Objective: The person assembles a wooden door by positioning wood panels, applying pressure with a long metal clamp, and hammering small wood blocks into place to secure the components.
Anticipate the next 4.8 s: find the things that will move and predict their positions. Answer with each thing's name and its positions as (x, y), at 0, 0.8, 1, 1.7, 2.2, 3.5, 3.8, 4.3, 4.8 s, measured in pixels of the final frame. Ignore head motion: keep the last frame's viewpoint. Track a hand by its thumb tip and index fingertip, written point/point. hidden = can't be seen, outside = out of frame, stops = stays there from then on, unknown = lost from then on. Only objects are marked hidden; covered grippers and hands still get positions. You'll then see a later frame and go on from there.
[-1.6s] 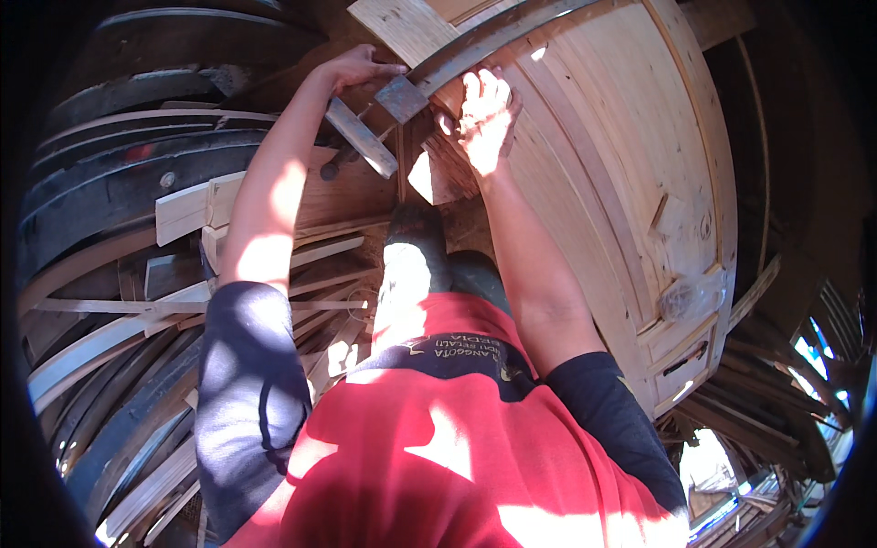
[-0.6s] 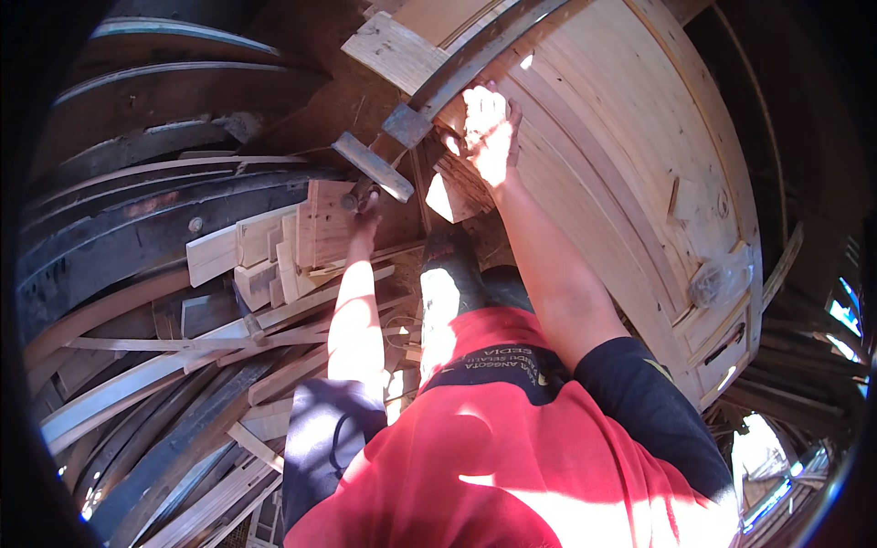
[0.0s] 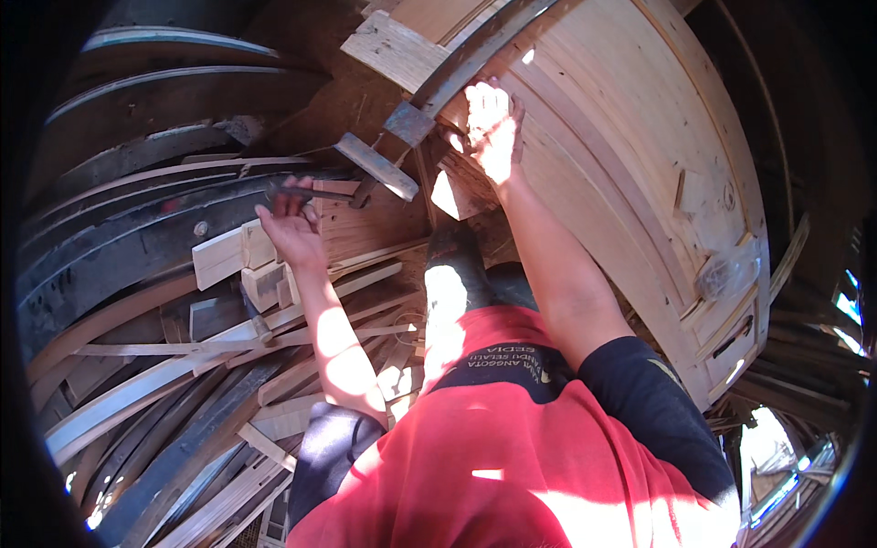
metal bar clamp's crank handle: (315, 193) (324, 175) (337, 222) (321, 174) (392, 220) (393, 220) (351, 207) (326, 193) (382, 211)
left hand: (256, 209)/(284, 185) (288, 171)/(321, 157) (298, 221)/(334, 216) (288, 162)/(319, 153) (420, 247)/(430, 244) (397, 236)/(430, 230) (350, 180)/(374, 180) (260, 204)/(298, 191) (440, 247)/(436, 237)

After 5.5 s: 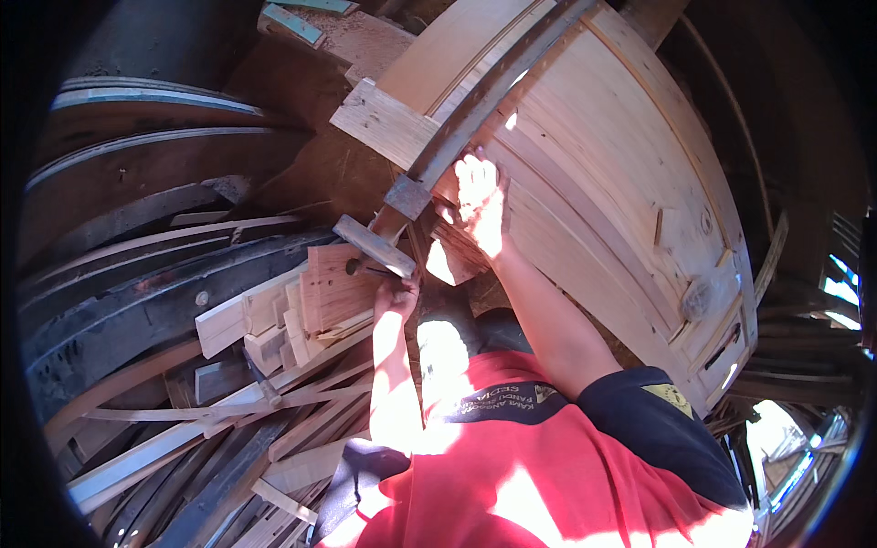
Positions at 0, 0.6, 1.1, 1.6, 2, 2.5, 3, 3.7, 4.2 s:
metal bar clamp's crank handle: (380, 271) (322, 242) (353, 299) (369, 299) (381, 292) (383, 283) (383, 279) (385, 282) hidden
left hand: (387, 269)/(399, 266) (275, 222)/(300, 225) (329, 317)/(349, 310) (405, 307)/(403, 311) (463, 319)/(445, 323) (450, 306)/(438, 309) (441, 302)/(432, 307) (423, 291)/(417, 296) (446, 292)/(436, 291)
right hand: (440, 205)/(459, 164) (438, 207)/(451, 168) (434, 207)/(452, 163) (435, 206)/(447, 165) (432, 206)/(448, 163) (433, 206)/(451, 162) (432, 207)/(450, 162) (446, 177)/(452, 173) (495, 215)/(509, 187)

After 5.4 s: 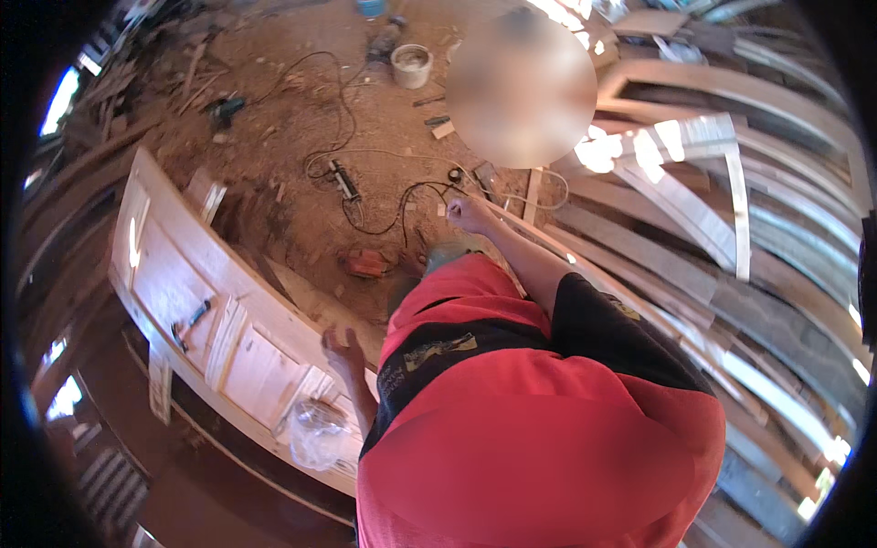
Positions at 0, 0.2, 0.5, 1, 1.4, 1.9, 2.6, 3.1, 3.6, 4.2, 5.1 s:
short-handled sledgehammer: (484, 178) (484, 178) (484, 178) (482, 177) (481, 160) (457, 133) (407, 285) (407, 426) (413, 438) (497, 503) (540, 510)
left hand: (347, 330)/(331, 328) (310, 304)/(282, 304) (317, 347)/(301, 343) (328, 353)/(306, 349) (306, 343)/(278, 334) (309, 330)/(271, 322) (484, 411)/(480, 408) (510, 440)/(509, 435) (569, 477)/(564, 470) (572, 467)/(562, 451) (570, 467)/(561, 456)
right hand: (448, 217)/(451, 215) (480, 245)/(482, 244) (489, 236)/(492, 236) (479, 178)/(495, 185) (481, 162)/(489, 163) (463, 128)/(453, 140) (409, 294)/(416, 290) (430, 409)/(420, 410) (425, 428)/(412, 426) (488, 507)/(488, 509) (561, 526)/(557, 526)

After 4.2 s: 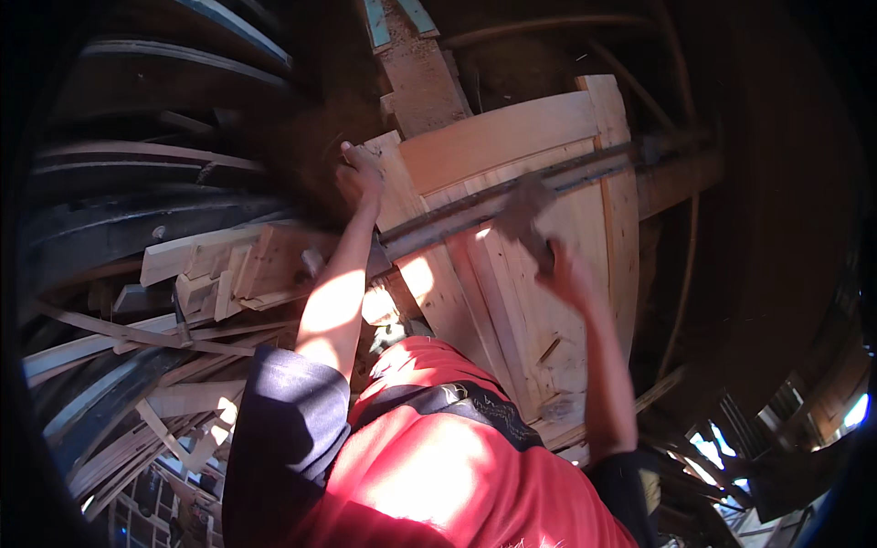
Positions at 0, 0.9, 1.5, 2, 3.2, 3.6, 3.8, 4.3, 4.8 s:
short-handled sledgehammer: (529, 223) (476, 126) (425, 50) hidden hidden hidden hidden (457, 30) (482, 149)
right hand: (541, 273)/(550, 244) (460, 13)/(472, 10) (485, 82)/(471, 66) outside outside (570, 27)/(552, 5) (510, 19)/outside (497, 79)/(485, 72) (553, 14)/(553, 2)

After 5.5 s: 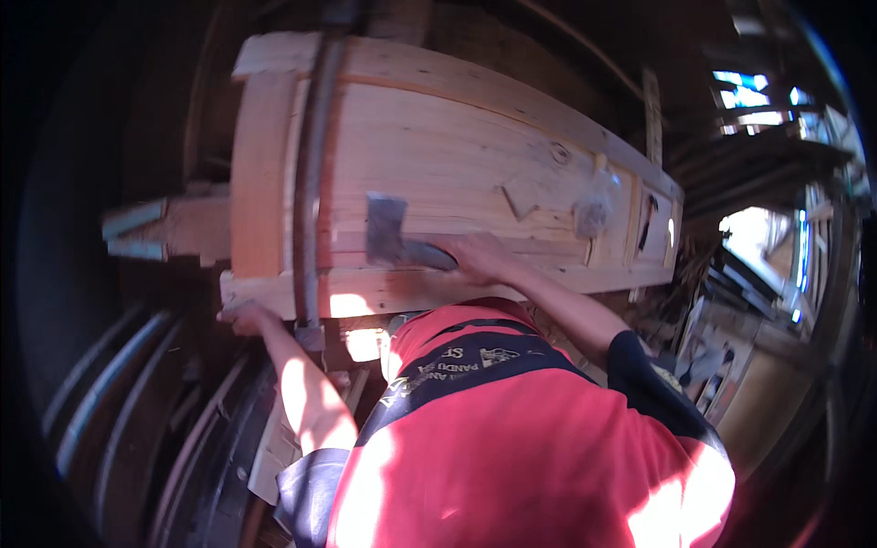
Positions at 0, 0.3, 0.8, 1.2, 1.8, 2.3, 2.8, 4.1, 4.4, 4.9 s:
short-handled sledgehammer: (403, 241) (515, 287) (597, 284) (596, 283) (598, 284) (582, 307) (569, 309) (571, 300) (572, 295) (487, 301)
small wood block: (521, 199) (521, 199) (521, 199) (508, 191) (575, 271) (573, 271) (575, 271) (568, 272) (505, 272) (419, 273)
left hand: (219, 314)/(244, 311) (204, 311)/(218, 320) (444, 237)/(432, 219) (497, 207)/(491, 170) (554, 283)/(563, 254) (546, 285)/(564, 253) (547, 288)/(565, 255) (540, 288)/(557, 255) (472, 293)/(495, 251) (382, 294)/(412, 248)
right hand: (444, 274)/(424, 235) (525, 325)/(527, 298) (587, 287)/(584, 290) (588, 292)/(586, 292) (591, 297)/(589, 296) (589, 307)/(594, 295) (578, 304)/(575, 298) (580, 307)/(585, 292) (582, 300)/(583, 288) (511, 305)/(507, 287)

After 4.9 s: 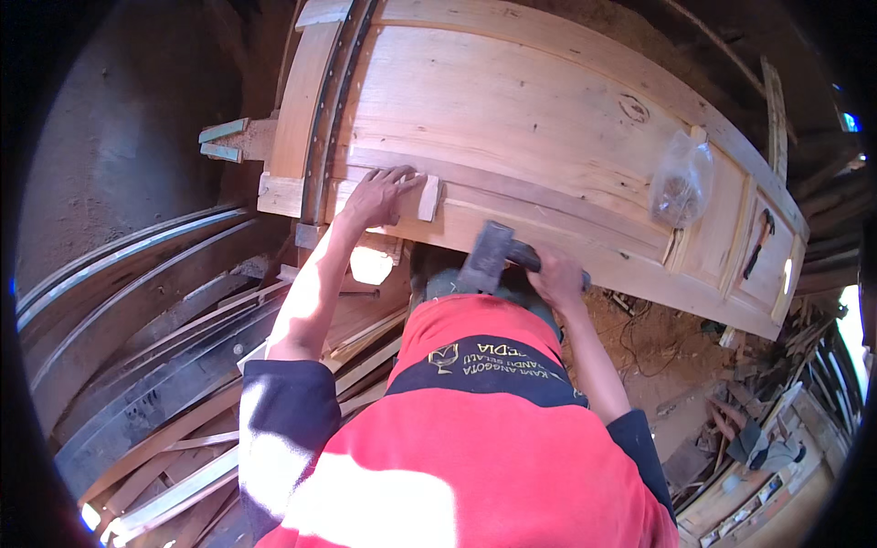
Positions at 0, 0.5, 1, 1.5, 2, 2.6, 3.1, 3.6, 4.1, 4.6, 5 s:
short-handled sledgehammer: (504, 255) (436, 248) (431, 256) (476, 251) (612, 332) (677, 334) (677, 333) (673, 316) (678, 326) (675, 323) (675, 316)
small wood block: (421, 197) (420, 197) (421, 197) (430, 208) (512, 209) (684, 271) (693, 280) stops
left hand: (391, 217)/(426, 175) (391, 217)/(426, 176) (393, 216)/(426, 176) (408, 232)/(431, 190) (496, 211)/(507, 219) (673, 285)/(689, 259) (677, 291)/(696, 272) (677, 277)/(702, 283) stops
right hand: (534, 269)/(533, 245) (467, 260)/(459, 239) (464, 265)/(460, 246) (498, 274)/(503, 250) (587, 333)/(587, 331) (663, 333)/(657, 335) (673, 325)/(667, 325) (669, 304)/(663, 304) (676, 310)/(669, 312) (672, 308)/(665, 310) (671, 298)/(665, 300)

